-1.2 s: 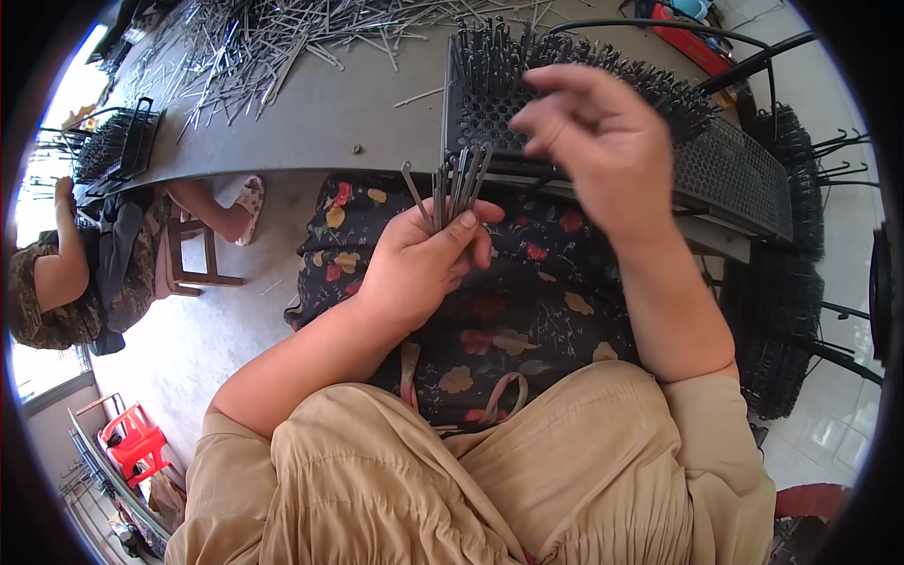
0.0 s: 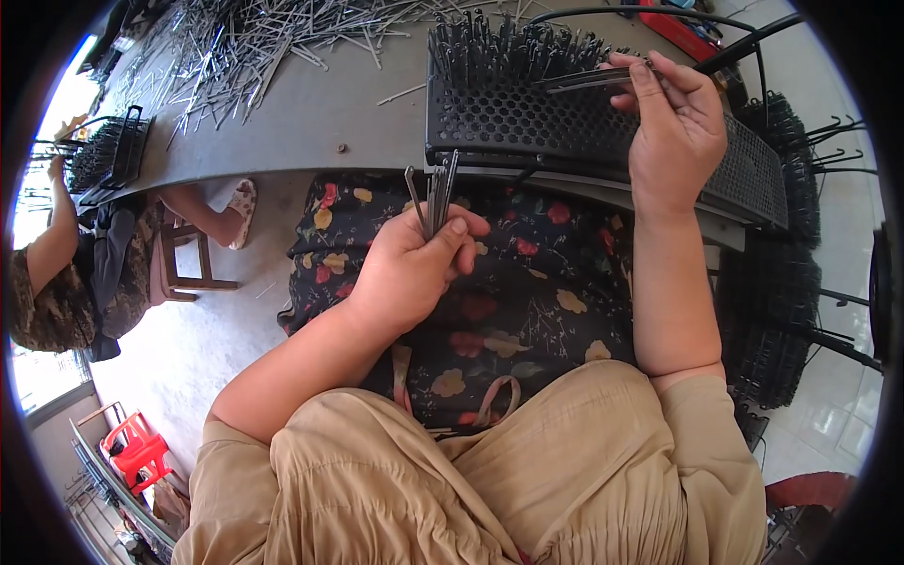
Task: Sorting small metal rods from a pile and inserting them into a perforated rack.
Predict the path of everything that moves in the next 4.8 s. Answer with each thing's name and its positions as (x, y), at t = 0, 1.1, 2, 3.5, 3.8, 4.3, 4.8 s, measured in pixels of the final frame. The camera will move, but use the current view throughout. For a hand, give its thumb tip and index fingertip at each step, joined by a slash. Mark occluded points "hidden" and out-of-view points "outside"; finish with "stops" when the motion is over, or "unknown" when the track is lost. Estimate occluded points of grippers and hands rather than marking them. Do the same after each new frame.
bundle of thin metal rods: (435, 198) (437, 198) (438, 196) (448, 210) (442, 202) stops
small bunch of thin metal rods: (590, 79) (571, 74) hidden hidden hidden hidden hidden
small bunch of thin metal rods: hidden hidden hidden (494, 192) (510, 178) (629, 83) (598, 79)
left hand: (462, 220)/(481, 228) (463, 221)/(483, 231) (462, 220)/(479, 230) (476, 221)/(503, 226) (469, 217)/(491, 223) (469, 222)/(486, 233) (471, 220)/(487, 234)
right hand: (639, 69)/(644, 55) (620, 66)/(627, 51) (551, 41)/(551, 22) (500, 187)/(496, 171) (533, 153)/(525, 143) (680, 77)/(679, 65) (619, 70)/(619, 49)

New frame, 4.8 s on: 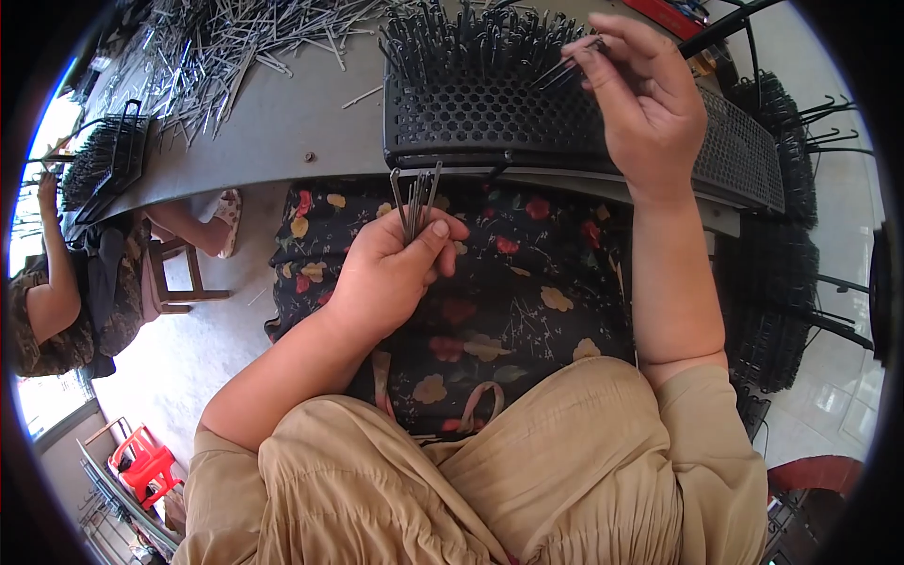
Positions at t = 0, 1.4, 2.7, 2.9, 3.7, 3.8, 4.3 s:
bundle of thin metal rods: (415, 206) (421, 208) (424, 218) (429, 219) stops
small bunch of thin metal rods: hidden hidden (593, 110) (647, 84) (634, 88) (632, 89) (624, 77)
left hand: (441, 224)/(459, 237) (444, 229)/(471, 234) (453, 240)/(471, 237) (455, 241)/(472, 238) (459, 242)/(475, 238) stops
right hand: (590, 52)/(590, 28) (562, 71)/(554, 44) (642, 86)/(644, 64) (697, 77)/(705, 63) (681, 83)/(683, 70) (675, 83)/(677, 70) (671, 68)/(669, 51)

